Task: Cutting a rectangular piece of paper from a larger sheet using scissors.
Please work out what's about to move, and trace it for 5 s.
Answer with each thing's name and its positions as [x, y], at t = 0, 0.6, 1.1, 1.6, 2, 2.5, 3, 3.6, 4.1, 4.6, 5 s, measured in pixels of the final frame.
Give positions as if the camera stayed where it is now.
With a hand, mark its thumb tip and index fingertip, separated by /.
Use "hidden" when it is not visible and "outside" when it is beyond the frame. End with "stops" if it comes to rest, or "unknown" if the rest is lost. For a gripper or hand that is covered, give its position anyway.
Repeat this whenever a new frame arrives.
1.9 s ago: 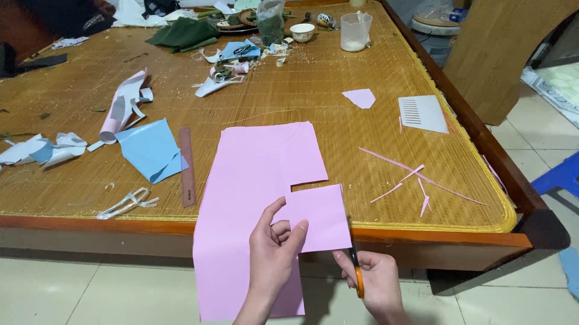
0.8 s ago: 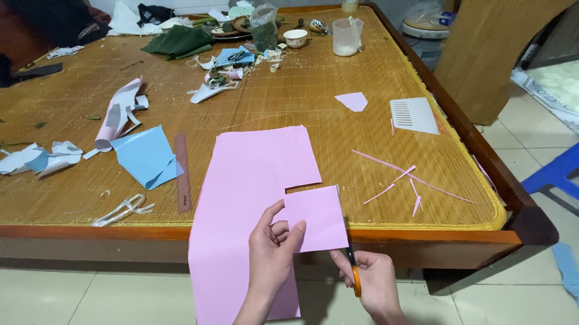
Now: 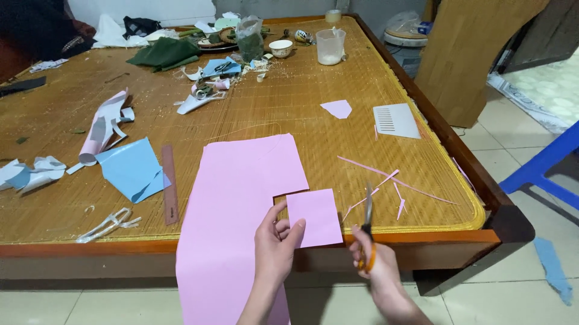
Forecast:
small pink paper rectangle: [313, 218] [314, 270] [320, 244] [306, 229] [302, 225] [283, 216] stops
orange and black scissors: [367, 226] [360, 232] [373, 227] [360, 233] [363, 230] [333, 259] stops
left hand: [301, 222]/[290, 202] [312, 252]/[318, 230] [319, 252]/[295, 205] [313, 245]/[309, 220] [309, 244]/[301, 214] [293, 233]/[282, 203] stops
right hand: [353, 230]/[350, 248] [336, 256]/[338, 257] [343, 240]/[346, 242] [334, 255]/[336, 254] [338, 250]/[340, 254] [318, 274]/[331, 293] [317, 271]/[329, 297] stops

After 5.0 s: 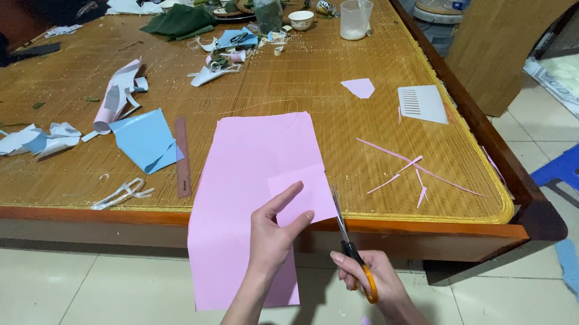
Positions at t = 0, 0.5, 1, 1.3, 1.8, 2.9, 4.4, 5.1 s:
small pink paper rectangle: [301, 196] [301, 195] [301, 194] [301, 195] [301, 196] [303, 197] [309, 200] [315, 204]
left hand: [311, 213]/[301, 184] [310, 213]/[300, 184] [310, 213]/[300, 184] [310, 212]/[300, 183] [311, 212]/[300, 183] [312, 214]/[302, 183] [318, 218]/[309, 187] [323, 222]/[317, 192]
right hand: [331, 251]/[341, 280] [331, 253]/[343, 279] [331, 251]/[344, 280] [331, 251]/[349, 279] [331, 251]/[352, 279] [331, 250]/[352, 281] [332, 249]/[357, 279] [335, 245]/[347, 268]

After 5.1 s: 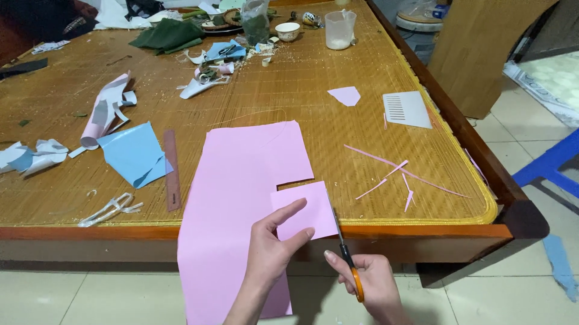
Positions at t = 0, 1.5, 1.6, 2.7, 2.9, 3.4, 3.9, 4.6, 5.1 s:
small pink paper rectangle: [303, 213] [309, 216] [310, 216] [308, 217] [308, 218] [309, 221] [312, 222] [315, 220] [319, 221]
left hand: [312, 231]/[305, 201] [318, 234]/[311, 203] [318, 232]/[312, 202] [313, 224]/[312, 203] [310, 220]/[310, 204] [312, 223]/[313, 206] [314, 223]/[315, 207] [318, 221]/[318, 206] [320, 221]/[322, 206]
right hand: [325, 253]/[338, 276] [329, 251]/[352, 283] [329, 251]/[349, 283] [330, 254]/[345, 281] [328, 255]/[347, 283] [330, 253]/[340, 277] [332, 252]/[344, 281] [333, 250]/[347, 278] [337, 245]/[349, 278]

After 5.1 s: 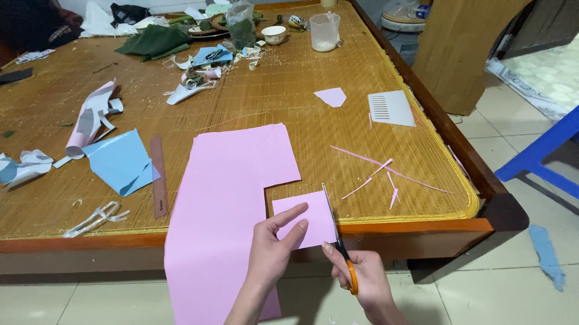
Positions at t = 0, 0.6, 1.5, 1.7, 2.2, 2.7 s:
left hand: [305, 221]/[307, 207] [308, 227]/[306, 207] [308, 230]/[300, 205] [313, 233]/[306, 208] [313, 236]/[308, 210] [317, 237]/[312, 211]
right hand: [324, 244]/[336, 277] [324, 246]/[332, 278] [321, 264]/[340, 283] [325, 260]/[339, 277] [327, 257]/[339, 276] [330, 255]/[339, 273]

